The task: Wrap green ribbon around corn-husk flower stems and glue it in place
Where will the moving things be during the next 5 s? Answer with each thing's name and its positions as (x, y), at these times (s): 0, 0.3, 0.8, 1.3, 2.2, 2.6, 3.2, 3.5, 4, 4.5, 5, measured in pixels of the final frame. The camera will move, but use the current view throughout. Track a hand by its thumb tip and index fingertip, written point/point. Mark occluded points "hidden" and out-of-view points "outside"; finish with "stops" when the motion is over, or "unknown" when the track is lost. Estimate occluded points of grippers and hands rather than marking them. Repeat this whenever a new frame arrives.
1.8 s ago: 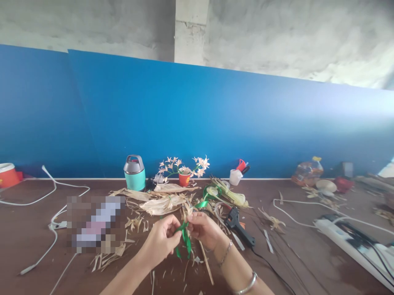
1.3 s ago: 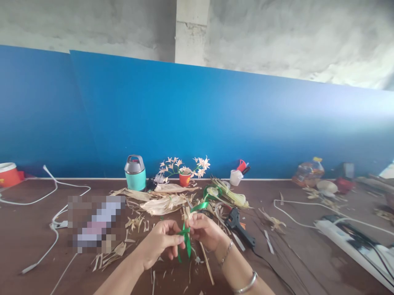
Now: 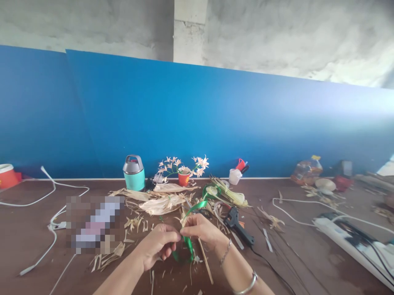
corn-husk flower on a thin stem: (183, 221) (183, 220) (182, 218) (182, 214) stops
green satin ribbon: (188, 245) (188, 244) (187, 243) (185, 239) stops
left hand: (180, 238)/(178, 242) (180, 237)/(176, 240) (182, 232)/(176, 237) (181, 228)/(174, 234) (178, 230)/(178, 235) (177, 230)/(176, 238) (179, 226)/(176, 234) stops
right hand: (179, 234)/(187, 236) (179, 232)/(188, 234) (178, 227)/(185, 231) (181, 220)/(180, 224) (179, 221)/(183, 228) (179, 221)/(183, 229) (179, 216)/(184, 226) (180, 215)/(187, 225) (180, 218)/(190, 225) (178, 220)/(187, 227) (181, 215)/(187, 225)

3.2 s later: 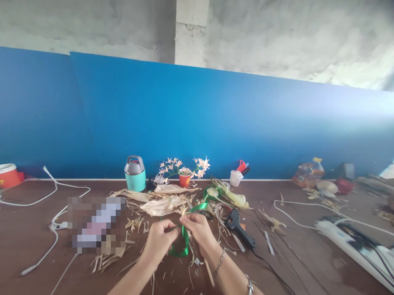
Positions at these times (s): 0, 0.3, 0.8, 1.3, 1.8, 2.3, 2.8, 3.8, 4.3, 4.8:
black hot glue gun: (237, 226) (237, 226) (237, 226) (237, 226) (237, 226) (235, 225) (240, 211) (201, 209) (197, 212) (197, 218)
left hand: (180, 227)/(177, 236) (180, 229)/(175, 237) (179, 228)/(178, 235) (180, 230)/(176, 238) (177, 228)/(175, 236) (178, 221)/(175, 229) (178, 220)/(176, 229) (185, 224)/(180, 233) (181, 234)/(180, 240) (177, 220)/(173, 230)
right hand: (179, 218)/(185, 227) (180, 217)/(187, 227) (181, 219)/(190, 227) (179, 221)/(188, 229) (182, 216)/(187, 227) (252, 239)/(247, 231) (242, 221)/(242, 212) (185, 218)/(190, 220) (187, 222)/(191, 218) (192, 223)/(194, 229)

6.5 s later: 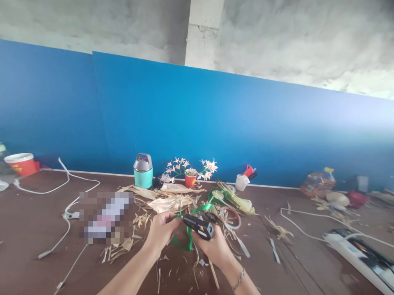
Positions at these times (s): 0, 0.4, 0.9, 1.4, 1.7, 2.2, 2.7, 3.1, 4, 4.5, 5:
corn-husk flower on a thin stem: (182, 210) (181, 210) (182, 209) (189, 213) (192, 215) (193, 219) (191, 220) (191, 218) (191, 217) (191, 217) (194, 217)
green satin ribbon: (189, 239) (189, 239) (189, 234) (192, 239) (193, 243) (193, 245) (192, 244) (191, 241) (190, 239) (190, 235) (189, 225)
black hot glue gun: (199, 225) (199, 225) (214, 222) (237, 238) stops
left hand: (180, 218)/(178, 226) (180, 218)/(177, 226) (181, 218)/(177, 227) (190, 226)/(182, 232) (192, 233)/(183, 237) (189, 234)/(186, 239) (187, 234)/(186, 239) (187, 234)/(188, 241) (184, 235)/(187, 242) (186, 236)/(187, 240) (186, 233)/(187, 241)
right hand: (194, 233)/(196, 237) (194, 233)/(195, 236) (223, 235)/(219, 222) (218, 227)/(213, 224) (193, 221)/(189, 224) (194, 226)/(197, 233) (191, 227)/(194, 234) (189, 226)/(190, 233) (190, 224)/(190, 231) (188, 223)/(188, 229) (191, 220)/(196, 228)

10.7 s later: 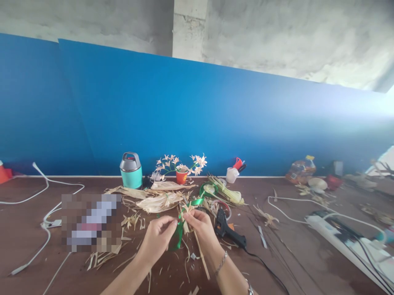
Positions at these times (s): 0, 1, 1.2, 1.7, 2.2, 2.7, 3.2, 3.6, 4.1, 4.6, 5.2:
corn-husk flower on a thin stem: (187, 211) (185, 215) (185, 215) (186, 215) (187, 215) (187, 216) (184, 217) (179, 213) (172, 213) (174, 209) (171, 221)
green satin ribbon: (180, 230) (185, 235) (185, 236) (185, 236) (185, 237) (179, 241) (178, 246) (175, 241) (176, 242) (178, 231) (181, 224)
left hand: (178, 220)/(180, 229) (182, 234)/(181, 233) (183, 236)/(181, 232) (185, 238)/(181, 236) (186, 237)/(180, 236) (182, 228)/(182, 237) (184, 232)/(185, 236) (178, 217)/(178, 225) (177, 218)/(180, 218) (171, 219)/(168, 204) (171, 221)/(177, 221)
right hand: (185, 214)/(190, 222) (183, 218)/(187, 228) (183, 220)/(187, 229) (185, 220)/(186, 230) (186, 220)/(187, 230) (185, 223)/(181, 229) (184, 224)/(177, 229) (184, 216)/(175, 219) (179, 221)/(175, 227) (181, 219)/(184, 223) (179, 224)/(182, 224)

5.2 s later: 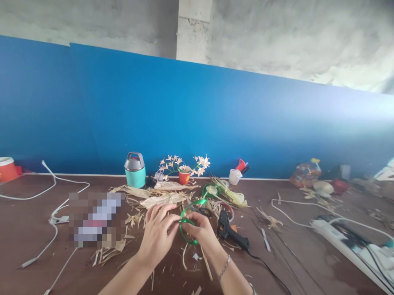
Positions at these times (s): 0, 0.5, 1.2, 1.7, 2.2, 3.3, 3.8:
green satin ribbon: (184, 225) (183, 227) (187, 215) (187, 209) (186, 209) stops
black-handled scissors: hidden hidden hidden (200, 220) (212, 215) (185, 227) (186, 229)
left hand: (174, 221)/(180, 221) (177, 222)/(180, 220) (177, 215)/(177, 217) (176, 212)/(175, 212) (173, 210)/(172, 211) (175, 213)/(174, 214) (176, 215)/(173, 218)
right hand: (181, 224)/(185, 224) (186, 218)/(188, 222) (200, 216)/(192, 214) (205, 217)/(200, 210) (211, 224)/(212, 221) (176, 229)/(181, 228) (179, 231)/(180, 231)

